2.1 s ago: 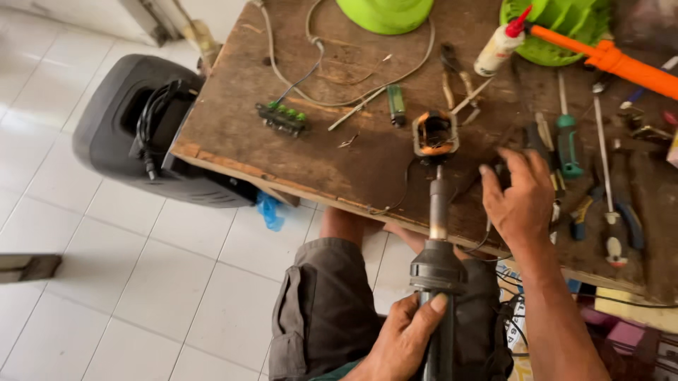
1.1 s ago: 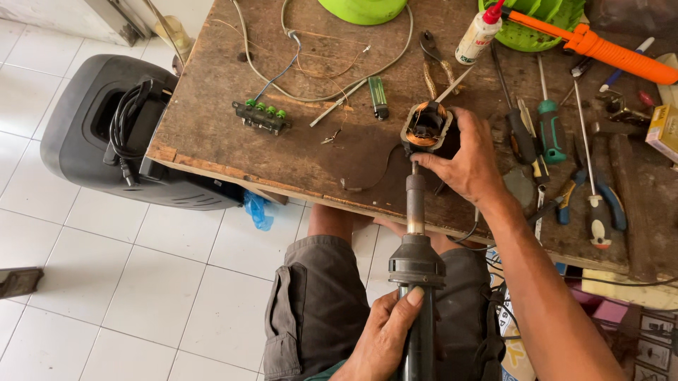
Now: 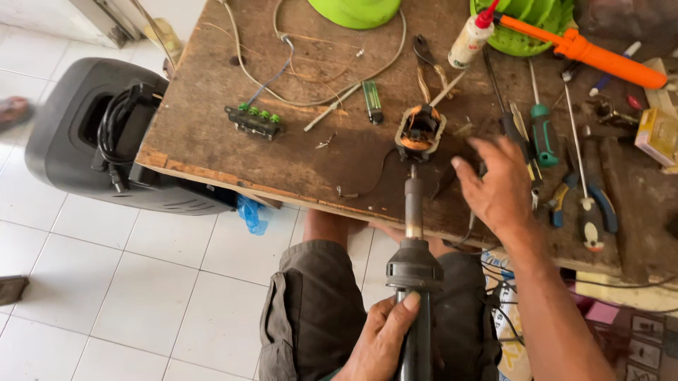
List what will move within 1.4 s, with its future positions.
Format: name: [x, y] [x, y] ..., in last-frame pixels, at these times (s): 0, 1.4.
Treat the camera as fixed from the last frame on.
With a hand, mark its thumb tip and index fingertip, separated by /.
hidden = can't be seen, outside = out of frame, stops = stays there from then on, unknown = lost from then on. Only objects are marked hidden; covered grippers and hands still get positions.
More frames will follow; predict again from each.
black heat gun with metal nozzle: [414, 267] [414, 252]
left hand: [418, 296]/[430, 337] [412, 280]/[421, 298]

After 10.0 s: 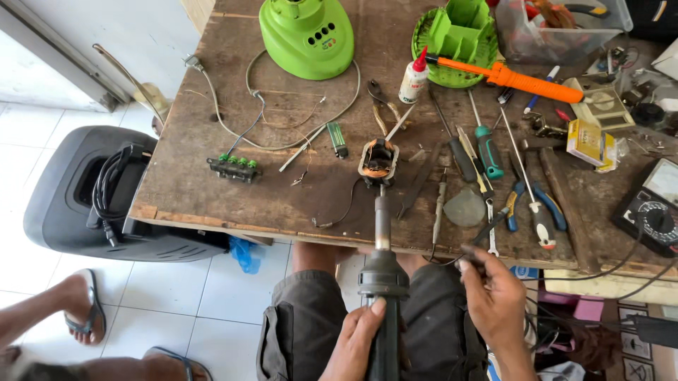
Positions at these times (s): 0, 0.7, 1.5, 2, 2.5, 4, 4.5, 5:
black heat gun with metal nozzle: [383, 277] [368, 275] stops
grey test probe with black lead: [440, 206] [432, 204] [439, 182] [409, 196] [405, 214] [413, 196] stops
left hand: [382, 319]/[386, 310] [367, 302]/[377, 334] [366, 306]/[367, 336] [366, 306]/[374, 337] stops
right hand: [466, 271]/[466, 252] [431, 219]/[439, 200] [431, 187]/[427, 165] [394, 196]/[393, 189] [384, 212]/[385, 199] [389, 191]/[391, 187] stops

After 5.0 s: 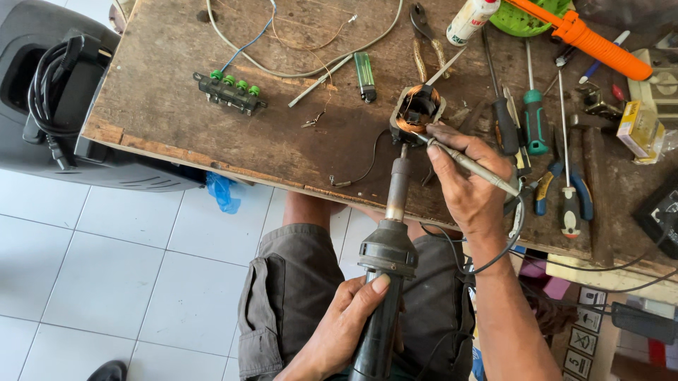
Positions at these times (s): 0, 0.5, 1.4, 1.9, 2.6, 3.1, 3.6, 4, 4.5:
black heat gun with metal nozzle: [389, 250] [389, 250] [387, 251] [385, 250] [387, 252] [390, 252] [416, 238] [450, 246] [455, 261]
motor stator with copper windings: [417, 114] [417, 114] [417, 114] [417, 114] [422, 117] [433, 119] stops
grey test probe with black lead: [471, 165] [465, 168] [468, 164] [461, 168] [461, 170] [481, 162] [443, 156] stops
left hand: [388, 283]/[396, 319] [389, 283]/[397, 324] [387, 285]/[391, 328] [385, 285]/[389, 326] [388, 288]/[392, 332] [388, 285]/[398, 319] [427, 282]/[423, 301] [420, 267]/[411, 269] [394, 141]/[438, 75]
right hand: [434, 152]/[435, 144] [429, 154]/[434, 143] [431, 149]/[434, 140] [424, 151]/[428, 140] [430, 152]/[433, 141] [484, 176]/[500, 131] [441, 339]/[447, 264] [467, 332]/[467, 270] [479, 353]/[479, 285]

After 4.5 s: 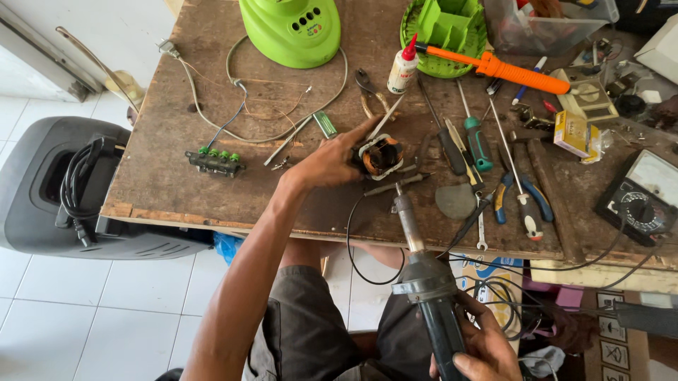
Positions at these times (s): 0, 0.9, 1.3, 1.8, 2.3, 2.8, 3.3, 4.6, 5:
motor stator with copper windings: [379, 157] [367, 168] [369, 167] [370, 167] [370, 168] [373, 166] [371, 167] [368, 172] [368, 173]
left hand: [357, 182]/[381, 124] [364, 199]/[355, 149] [372, 192]/[361, 150] [374, 189]/[366, 150] [377, 191]/[365, 154] [379, 193]/[373, 151] [376, 192]/[373, 154] [371, 205]/[353, 157] [370, 206]/[354, 156]

